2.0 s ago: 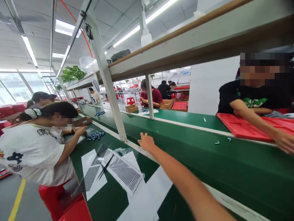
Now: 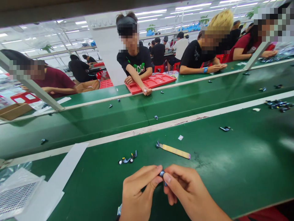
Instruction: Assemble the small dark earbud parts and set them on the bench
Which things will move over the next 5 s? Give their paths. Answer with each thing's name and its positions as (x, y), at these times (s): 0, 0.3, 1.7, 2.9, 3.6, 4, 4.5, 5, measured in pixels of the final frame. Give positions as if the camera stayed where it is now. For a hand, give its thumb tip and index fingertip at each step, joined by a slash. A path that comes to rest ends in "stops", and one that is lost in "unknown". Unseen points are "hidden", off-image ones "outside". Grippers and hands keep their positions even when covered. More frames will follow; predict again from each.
dark blue earbud: (163, 175) (164, 177) (171, 184) (173, 187) (168, 189) (166, 189) (165, 190) (162, 190)
left hand: (160, 177)/(166, 170) (162, 179)/(167, 173) (171, 185)/(180, 188) (173, 189)/(183, 191) (162, 201)/(175, 199) (158, 208)/(171, 208) (159, 197)/(170, 200) (159, 193)/(166, 186)
right hand: (162, 174)/(163, 189) (164, 174)/(164, 191) (169, 183)/(175, 202) (174, 188)/(178, 210) (170, 188)/(175, 206) (179, 202)/(171, 205) (162, 190)/(170, 210) (159, 189)/(168, 212)

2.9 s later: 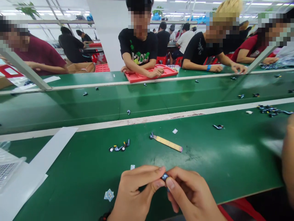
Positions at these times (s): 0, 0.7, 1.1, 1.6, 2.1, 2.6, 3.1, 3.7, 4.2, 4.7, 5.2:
dark blue earbud: (164, 177) (160, 177) (160, 178) (160, 178) (161, 179) (158, 182) (157, 180) (160, 184) hidden hidden hidden
left hand: (164, 179)/(174, 182) (150, 189)/(163, 188) (146, 195)/(158, 195) (148, 185)/(158, 188) (148, 182)/(156, 175) (148, 182)/(154, 178) (146, 181)/(154, 177) (148, 185)/(158, 180) (142, 193)/(155, 197) (142, 195)/(151, 200) (143, 201)/(150, 206)
right hand: (165, 178)/(167, 198) (159, 178)/(163, 194) (166, 190)/(158, 192) (151, 179)/(157, 197) (149, 178)/(155, 199) (147, 179)/(157, 202) (145, 176)/(154, 198) (150, 182)/(159, 204) (154, 189)/(153, 203) (160, 198)/(153, 202) (157, 201)/(150, 207)

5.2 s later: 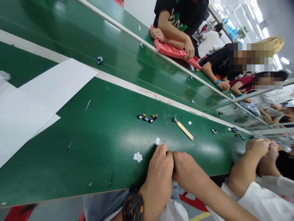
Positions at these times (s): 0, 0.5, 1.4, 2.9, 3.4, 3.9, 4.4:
dark blue earbud: hidden (175, 160) (172, 165) (141, 85) (132, 81) stops
dark blue earbud: hidden hidden hidden (232, 106) (227, 106) (213, 118) (218, 146)
left hand: (165, 167)/(175, 172) (176, 162)/(183, 159) (173, 166)/(182, 168) unknown
right hand: (178, 169)/(171, 172) (182, 158)/(184, 176) (175, 162)/(179, 178) (155, 87)/(157, 83) (221, 101)/(222, 99) (195, 114)/(190, 114) (203, 147)/(195, 146)

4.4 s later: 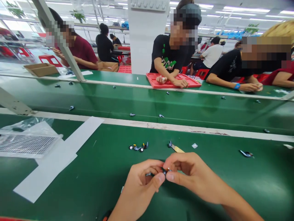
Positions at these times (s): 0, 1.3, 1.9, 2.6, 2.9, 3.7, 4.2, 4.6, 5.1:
dark blue earbud: (164, 173) (165, 173) (166, 173) (163, 175) (164, 175) (169, 172) (169, 173) (169, 176) (170, 177)
left hand: (168, 174)/(168, 169) (165, 178)/(167, 169) (170, 180)/(171, 171) (166, 179)/(167, 171) (167, 176)/(169, 171) (166, 174)/(170, 166) (166, 179)/(172, 169) (168, 180)/(172, 173) (168, 188)/(176, 173)
right hand: (165, 175)/(164, 174) (167, 178)/(164, 178) (167, 174)/(163, 180) (170, 182)/(161, 183) (171, 191)/(162, 184) (170, 178)/(170, 173) (169, 182)/(171, 173) (170, 183)/(170, 176) (170, 180)/(174, 181)

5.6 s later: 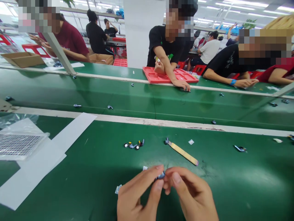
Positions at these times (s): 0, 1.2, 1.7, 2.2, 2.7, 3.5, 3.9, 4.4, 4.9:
dark blue earbud: hidden hidden hidden hidden hidden hidden (196, 183) (194, 201) (185, 195)
right hand: (169, 178)/(163, 180) (176, 183)/(167, 177) (172, 187)/(167, 181) (168, 182)/(165, 182) (170, 188)/(166, 196) (175, 188)/(166, 206) (176, 190)/(173, 208) (187, 201)/outside (185, 196)/(186, 215)

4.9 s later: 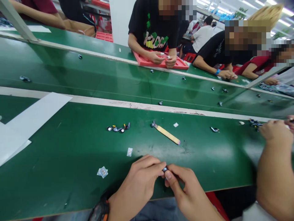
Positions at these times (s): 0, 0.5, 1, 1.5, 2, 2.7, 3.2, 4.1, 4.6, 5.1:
dark blue earbud: (165, 169) (149, 135) (140, 116) (134, 104) (118, 86) stops
dark blue earbud with yellow battery: (125, 128) (125, 128) (125, 128) (125, 128) (124, 129) (135, 135) (134, 140) (137, 139) (142, 141) (141, 140)
left hand: (160, 168)/(170, 171) (146, 175)/(157, 182) (143, 181)/(154, 186) (117, 160)/(128, 144) (119, 133)/(124, 127) (128, 137)/(134, 133) (129, 140)/(139, 146) (135, 135)/(141, 146) (140, 139)/(150, 133) (139, 137)/(145, 133)
right hand: (165, 170)/(165, 185) (164, 178)/(158, 183) (162, 179)/(155, 179) (145, 110)/(147, 114) (127, 127)/(122, 125) (133, 129)/(128, 146) (133, 134)/(134, 152) (138, 135)/(137, 150) (143, 136)/(142, 156) (142, 136)/(142, 151)

